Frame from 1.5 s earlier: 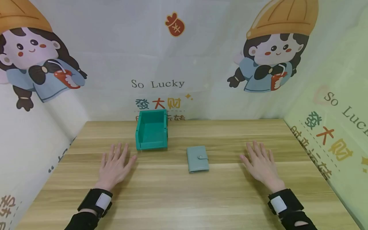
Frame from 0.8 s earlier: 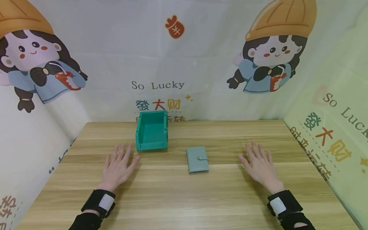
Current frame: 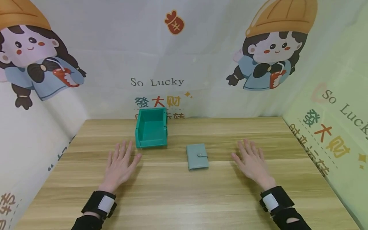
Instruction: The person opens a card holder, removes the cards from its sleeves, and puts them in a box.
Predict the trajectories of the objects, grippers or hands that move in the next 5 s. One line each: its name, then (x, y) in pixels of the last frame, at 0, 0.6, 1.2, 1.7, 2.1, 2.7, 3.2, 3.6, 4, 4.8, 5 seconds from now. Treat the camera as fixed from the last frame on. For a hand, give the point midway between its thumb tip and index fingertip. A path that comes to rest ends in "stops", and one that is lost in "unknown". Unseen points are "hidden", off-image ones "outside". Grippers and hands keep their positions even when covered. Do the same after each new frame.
pale blue-green card holder: (197, 157) (197, 157) (197, 157) (197, 157) (197, 156) (196, 160) (197, 168) (199, 174) stops
left hand: (135, 146) (150, 148) (171, 147) (180, 149) (185, 149) (185, 152) (186, 159) (188, 164) stops
right hand: (228, 145) (215, 146) (203, 148) (196, 149) (194, 151) (194, 155) (193, 164) (194, 170) stops

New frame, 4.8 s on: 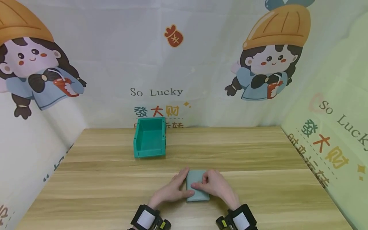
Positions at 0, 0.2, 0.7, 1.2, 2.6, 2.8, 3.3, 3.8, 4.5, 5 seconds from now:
left hand: (186, 174) (186, 174) (186, 174) (187, 174) (188, 175) (188, 175) (189, 176) (196, 179) (197, 176) (183, 170)
right hand: (194, 181) (193, 181) (194, 181) (196, 179) (209, 177) (205, 177) (202, 176) (202, 174) (201, 173) (197, 179)

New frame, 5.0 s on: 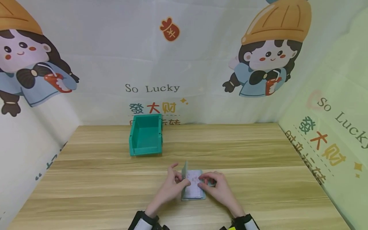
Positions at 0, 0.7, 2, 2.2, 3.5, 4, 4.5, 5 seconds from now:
pale blue-green card holder: (192, 184) (185, 184) stops
left hand: (179, 168) (167, 169) (168, 178) (172, 181) (179, 176) (179, 175) stops

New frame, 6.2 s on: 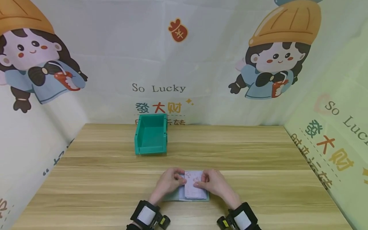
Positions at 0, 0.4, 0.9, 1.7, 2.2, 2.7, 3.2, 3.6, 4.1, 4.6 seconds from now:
pink patterned card: (193, 184) (193, 184) (191, 184) (188, 184) (181, 183) (165, 165) (158, 147) (155, 138) stops
left hand: (181, 173) (181, 173) (181, 174) (178, 175) (173, 175) (160, 156) (150, 139) (149, 133) (148, 132) (151, 134)

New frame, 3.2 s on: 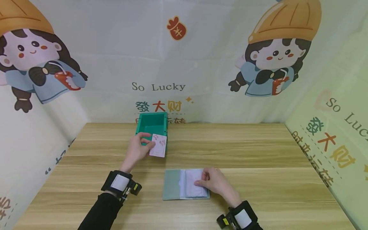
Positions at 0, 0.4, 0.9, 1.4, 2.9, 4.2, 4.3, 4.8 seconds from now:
pink patterned card: (158, 146) (156, 137) (155, 134) (157, 136) (158, 139) stops
left hand: (151, 138) (149, 132) (148, 131) (152, 133) (154, 138) (185, 175) stops
right hand: (194, 178) (194, 178) (194, 178) (194, 177) (194, 177) (191, 170) stops

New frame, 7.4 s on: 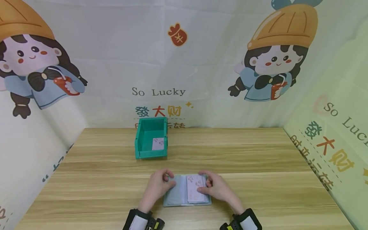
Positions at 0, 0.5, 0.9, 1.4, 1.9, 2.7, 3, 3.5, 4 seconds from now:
left hand: (171, 176) (180, 178) (182, 180) (184, 180) (184, 181) (183, 181) stops

